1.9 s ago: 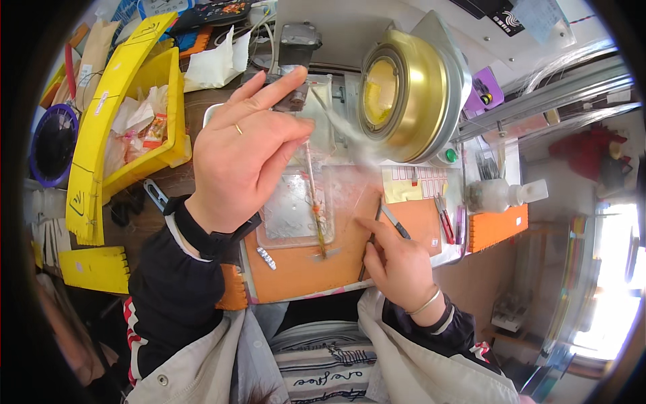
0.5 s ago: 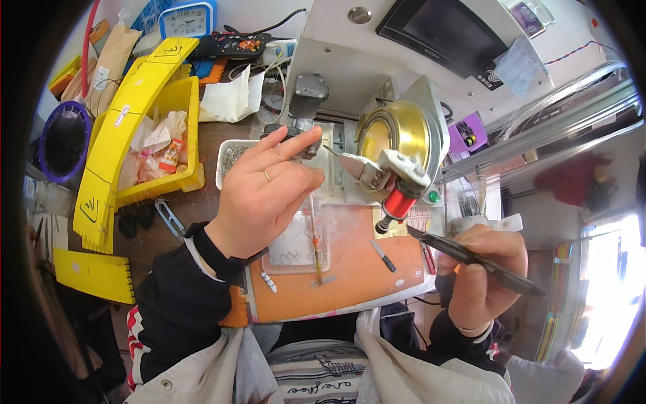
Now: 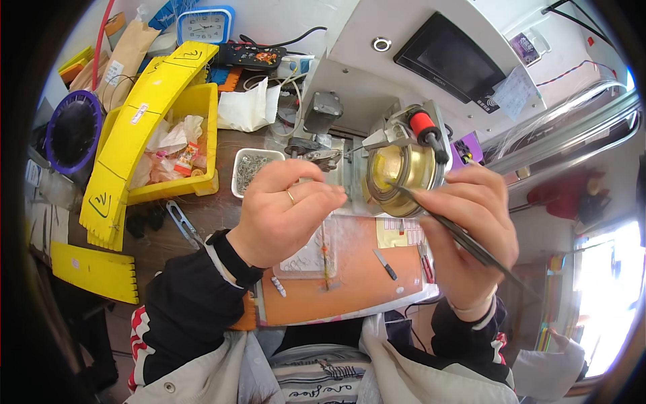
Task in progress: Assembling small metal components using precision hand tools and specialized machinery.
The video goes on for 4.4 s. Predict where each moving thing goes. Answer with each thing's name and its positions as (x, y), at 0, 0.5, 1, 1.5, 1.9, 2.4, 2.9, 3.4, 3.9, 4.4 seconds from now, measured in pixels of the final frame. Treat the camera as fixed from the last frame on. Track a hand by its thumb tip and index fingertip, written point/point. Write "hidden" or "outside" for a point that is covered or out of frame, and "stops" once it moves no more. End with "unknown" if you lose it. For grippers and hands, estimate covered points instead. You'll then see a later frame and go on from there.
slim black craft knife: (468, 242) (402, 186) (404, 184) (435, 244) (478, 277) (418, 272) (360, 275) stops
red thread snips: (426, 265) (426, 265) (426, 265) (426, 265) (426, 265) (424, 260) (422, 257) (420, 253) (435, 267) (351, 223)
left hand: (322, 202)/(332, 197) (327, 214)/(340, 201) (327, 214)/(341, 203) (344, 240)/(334, 154) (301, 212)/(307, 207) (149, 150)/(157, 131) (124, 138)/(117, 130) (156, 123)/(176, 116) (296, 140)/(292, 132) (304, 160)/(317, 133)
right hand: (414, 216)/(421, 190) (379, 177)/(378, 163) (377, 174)/(380, 161) (421, 239)/(429, 232) (469, 272)/(473, 264) (404, 265)/(408, 260) (414, 274)/(415, 259) (418, 260)/(425, 249) (439, 272)/(435, 255) (351, 229)/(312, 229)

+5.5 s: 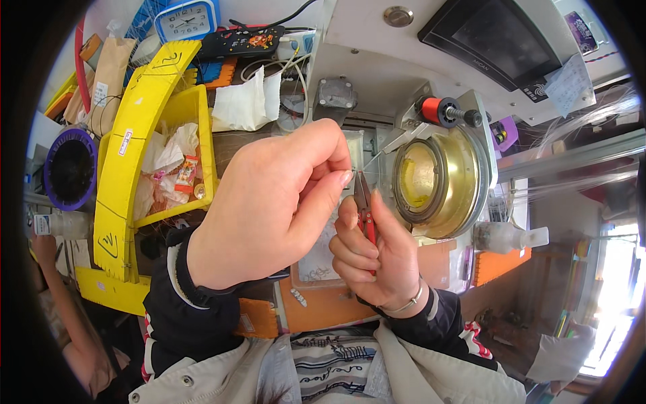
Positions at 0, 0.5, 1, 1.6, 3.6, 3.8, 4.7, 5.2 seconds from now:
red thread snips: (366, 214) (354, 217) (441, 255) (447, 261) stops
small white glue bottle: (532, 237) (532, 237) (532, 237) (532, 237) (532, 237) (532, 237) (552, 261) (498, 301)
left hand: (334, 176)/(329, 179) (276, 139)/(276, 144) (116, 134)/(125, 120) (157, 174)/(159, 184) (348, 237)/(356, 237) (357, 228)/(369, 231) (355, 241)/(371, 245) (356, 249)/(370, 252)
right hand: (380, 189)/(346, 219) (363, 190)/(341, 224) (443, 267)/(441, 248) (356, 309)/(337, 278) (360, 223)/(350, 224) (378, 241)/(353, 229) (557, 262)/(557, 249) (516, 320)/(503, 296)

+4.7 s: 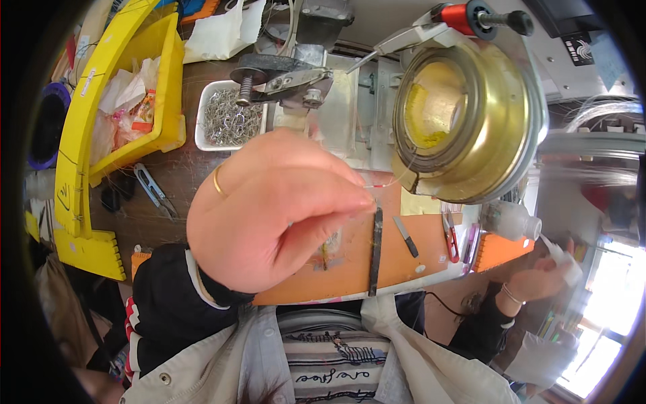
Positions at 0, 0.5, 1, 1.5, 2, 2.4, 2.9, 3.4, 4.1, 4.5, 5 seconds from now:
slim black craft knife: (376, 250) (376, 250) (376, 250) (376, 250) (376, 250) (376, 250) (376, 250) (376, 250) (376, 250) (411, 256) (462, 284)
small white glue bottle: (561, 261) (522, 305) (489, 288) (482, 283) (477, 281) (479, 278) (532, 327) (562, 245) (546, 235) stops
thin fishing line with red binding: (380, 186) (385, 192) (387, 207) (389, 205) (384, 202) (385, 200) hidden hidden hidden hidden hidden
left hand: (334, 191)/(355, 196) (334, 203)/(353, 208) (340, 231)/(352, 225) (350, 234)/(360, 221) (350, 237)/(359, 223) (344, 225)/(359, 217) (303, 172)/(315, 173) (297, 155)/(301, 152) (324, 174)/(333, 174) (329, 178)/(339, 177) (340, 203)/(348, 202)
right hand: (567, 263)/(568, 248) (538, 333)/(528, 298) (503, 322)/(515, 273) (488, 330)/(509, 278) (485, 333)/(501, 282) (489, 321)/(499, 276) (520, 344)/(536, 306) (559, 239)/(558, 233) (368, 264)/(388, 238) (416, 259)/(404, 242) (463, 348)/(468, 299)

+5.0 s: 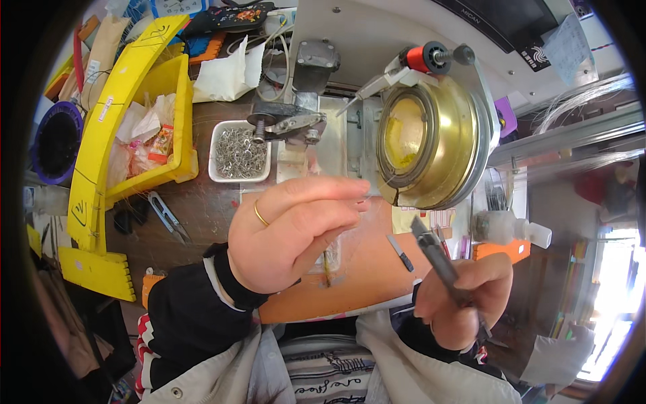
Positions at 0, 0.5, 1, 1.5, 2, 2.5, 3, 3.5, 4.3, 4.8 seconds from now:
slim black craft knife: (447, 275) (410, 253) (405, 257) (450, 275) (387, 275) stops
left hand: (336, 219)/(342, 217) (344, 224)/(346, 210) (344, 222)/(349, 214) (347, 229)/(354, 217) (338, 160)/(342, 154) (376, 133)/(377, 122) (366, 134)/(388, 92) (498, 286)/(521, 283) (435, 161)/(464, 172) (427, 168)/(454, 182)
right hand: (459, 334)/(458, 291) (399, 292)/(394, 263) (398, 287)/(389, 265) (433, 288)/(444, 271) (436, 269)/(448, 242) (433, 154)/(434, 135) (453, 178)/(453, 172) (499, 305)/(500, 294) (523, 172)/(540, 151) unknown

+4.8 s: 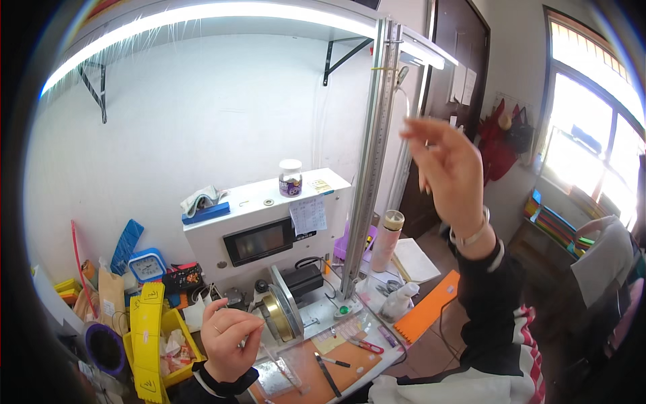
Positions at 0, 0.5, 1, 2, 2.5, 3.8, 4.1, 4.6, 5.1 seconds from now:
thin fishing line with red binding: hidden hidden hidden (342, 314) (361, 328) (432, 348) (435, 346) (479, 311) (434, 319)
left hand: (257, 326)/(258, 327) (259, 326)/(260, 327) (265, 325)/(266, 325) (322, 331)/(327, 325) (351, 334)/(355, 329) (425, 351)/(430, 345) (431, 345)/(436, 339) (425, 334)/(430, 314) (430, 338)/(432, 315)
right hand: (414, 148)/(410, 129) (394, 55)/(390, 57) (400, 54)/(393, 58) (355, 307)/(359, 302) (366, 330)/(371, 326) (432, 352)/(434, 345) (435, 349)/(435, 348) (476, 317)/(474, 318) (434, 321)/(433, 322)

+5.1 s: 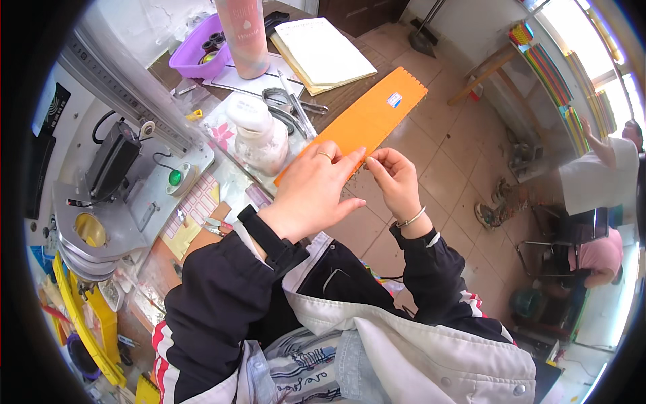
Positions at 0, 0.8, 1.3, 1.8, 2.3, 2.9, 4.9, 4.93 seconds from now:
left hand: (358, 201)/(357, 153) (353, 198)/(365, 155) (353, 203)/(365, 154) (358, 205)/(365, 135) (329, 371)/(270, 221) (170, 337)/(186, 328) (122, 347)/(132, 343) (118, 346)/(129, 342)
right hand: (368, 161)/(367, 162) (403, 134)/(405, 134) (388, 131)/(395, 130) (559, 139)/(560, 130) (323, 319)/(340, 319) unknown

